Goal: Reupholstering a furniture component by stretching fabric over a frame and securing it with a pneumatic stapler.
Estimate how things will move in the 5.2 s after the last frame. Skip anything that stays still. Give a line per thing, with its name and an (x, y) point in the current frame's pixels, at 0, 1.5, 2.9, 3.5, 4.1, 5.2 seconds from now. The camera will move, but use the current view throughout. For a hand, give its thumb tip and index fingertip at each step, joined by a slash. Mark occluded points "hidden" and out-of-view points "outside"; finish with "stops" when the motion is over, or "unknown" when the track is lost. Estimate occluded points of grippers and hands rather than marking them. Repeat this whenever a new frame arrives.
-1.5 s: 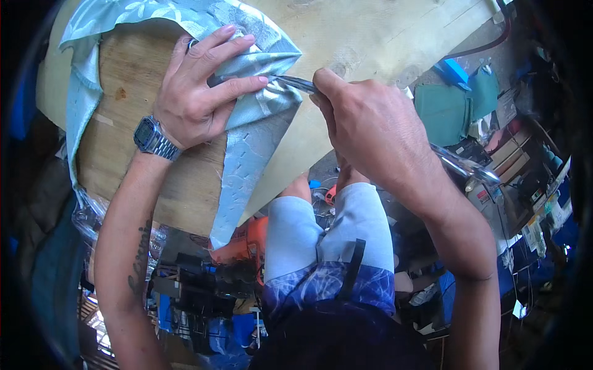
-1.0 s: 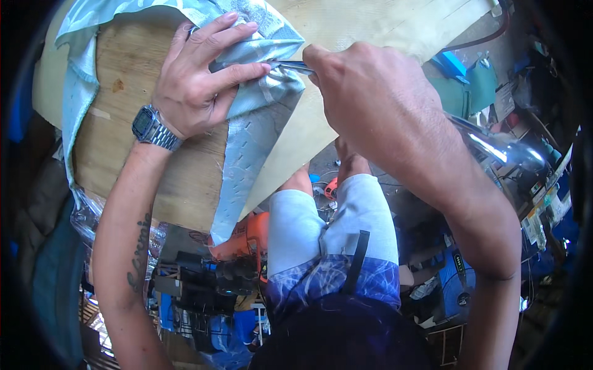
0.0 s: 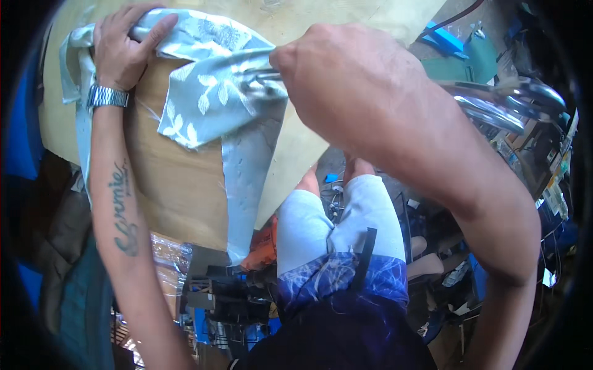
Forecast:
wooden seat panel with light blue fabric: (171, 129) (179, 130) (143, 119) (157, 116) (163, 115) (140, 125)
large metal scissors: (431, 91) (380, 81) (346, 87) (339, 85) (343, 85) (338, 60)
left hand: (170, 22)/(161, 2) (155, 23)/(146, 22) (144, 26)/(132, 20) (147, 26)/(138, 14) (147, 26)/(140, 14) (134, 30)/(122, 22)
right hand: (300, 66)/(310, 76) (365, 96)/(369, 97) (296, 85)/(302, 86) (281, 84)/(296, 80) (284, 80)/(296, 80) (257, 70)/(263, 67)

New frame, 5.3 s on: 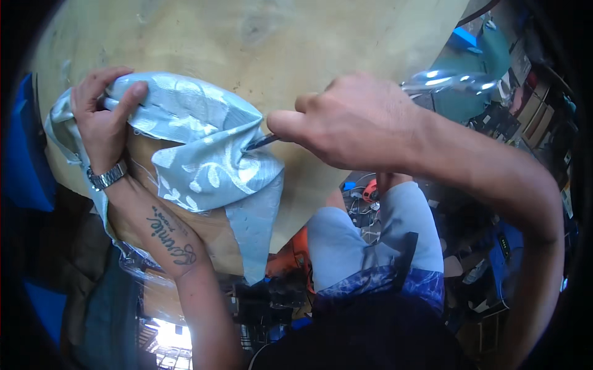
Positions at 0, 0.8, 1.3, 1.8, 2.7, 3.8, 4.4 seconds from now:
wooden seat panel with light blue fabric: (171, 178) (167, 170) (170, 167) (173, 165) (162, 169) (137, 174) (132, 198)
large metal scissors: (375, 102) (375, 91) (373, 96) (380, 96) (369, 140) hidden (393, 55)
left hand: (146, 83)/(130, 73) (148, 79)/(128, 72) (148, 79)/(130, 69) (150, 71)/(135, 63) (143, 85)/(129, 77) (140, 97)/(119, 91) (96, 104)/(82, 106)
right hand: (298, 126)/(304, 117) (259, 135)/(297, 127) (283, 142)/(306, 129) (286, 120)/(290, 108) (246, 153)/(297, 170) (237, 151)/(286, 175) (314, 47)/(314, 32)

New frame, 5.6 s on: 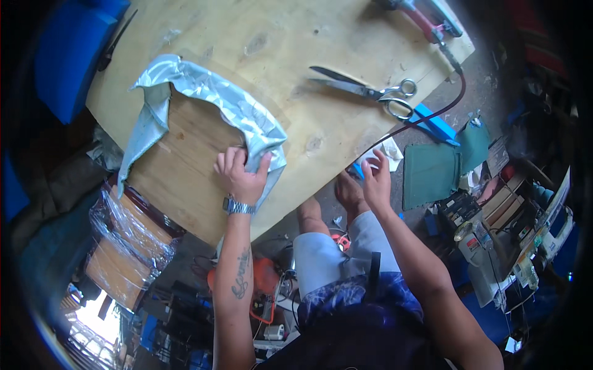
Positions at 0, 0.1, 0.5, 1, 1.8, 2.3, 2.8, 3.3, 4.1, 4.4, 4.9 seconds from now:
wooden seat panel with light blue fabric: (199, 148) (199, 152) outside hidden hidden outside outside hidden hidden outside hidden
left hand: (266, 152)/(259, 150) (275, 162)/(270, 155) unknown
right hand: (367, 159)/(369, 151) (369, 167)/(374, 153) (254, 366)/(207, 317) unknown

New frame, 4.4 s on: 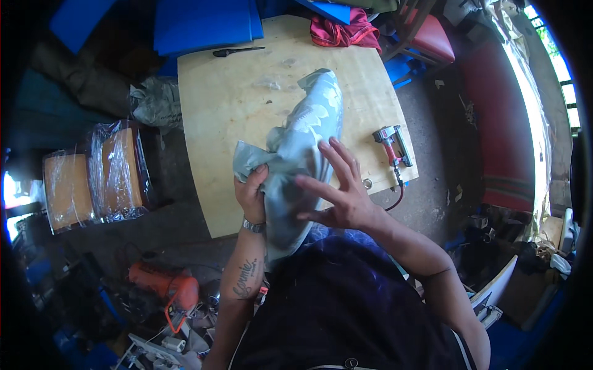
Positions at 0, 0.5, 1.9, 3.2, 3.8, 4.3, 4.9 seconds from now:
wooden seat panel with light blue fabric: (298, 166) (310, 164) (340, 139) (316, 124) (309, 145) (340, 116) (336, 105)
left hand: (258, 168)/(259, 156) (274, 170)/(275, 153) (306, 134)/(306, 127) (306, 125)/(301, 118) (312, 132)/(307, 121) (341, 114)/(344, 115) (316, 76)/(324, 85)
right hand: (298, 213)/(296, 179) (296, 207)/(289, 172) (347, 122)/(331, 99) (332, 116)/(318, 103) (328, 132)/(328, 126) (363, 80)/(355, 57) (365, 86)/(353, 66)

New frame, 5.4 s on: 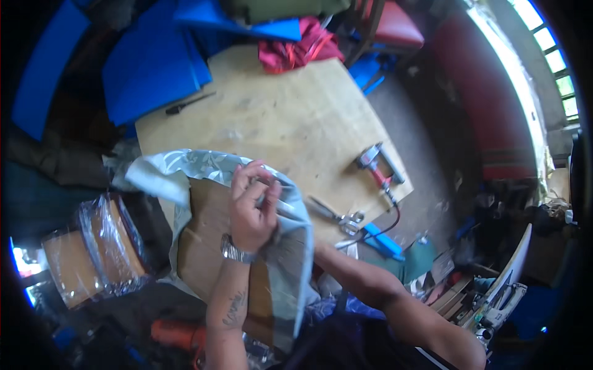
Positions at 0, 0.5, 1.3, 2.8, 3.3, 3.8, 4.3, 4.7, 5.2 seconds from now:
wooden seat panel with light blue fabric: (236, 236) (251, 239) (255, 228) (275, 223) (263, 233) (238, 247) (211, 298) (197, 318) (198, 295)
left hand: (291, 191)/(291, 191) (291, 213)/(287, 214) (292, 207)/(288, 209) (284, 220)/(276, 214) (277, 231)/(272, 220) (194, 296)/(200, 275) (213, 347)/(219, 340) (192, 333)/(207, 329) (191, 302)/(208, 303)
right hand: (283, 210)/(268, 200) (308, 221)/(308, 212) (369, 176)/(376, 161) (368, 178)/(371, 162) (291, 258)/(292, 239) (255, 324)/(277, 289) (243, 339)/(258, 309) (231, 340)/(211, 329) (229, 329)/(196, 306)

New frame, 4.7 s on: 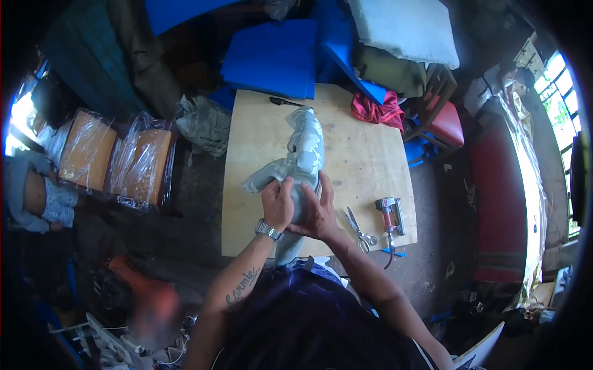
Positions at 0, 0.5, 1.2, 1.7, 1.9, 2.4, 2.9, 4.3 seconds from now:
wooden seat panel with light blue fabric: (298, 176) (306, 165) (299, 148) (301, 151) (300, 154) (300, 155) (321, 156) (272, 180)
left hand: (291, 181)/(294, 191) (292, 171)/(301, 179) (283, 147)/(294, 157) (288, 157)/(298, 162) (286, 160)/(298, 163) (287, 159)/(297, 163) (309, 166)/(315, 174) (300, 201)/(297, 198)
right hand: (285, 225)/(307, 184) (302, 205)/(304, 168) (297, 185)/(299, 153) (296, 194)/(297, 163) (292, 189)/(289, 157) (295, 191)/(293, 158) (314, 201)/(333, 165) (378, 202)/(385, 198)

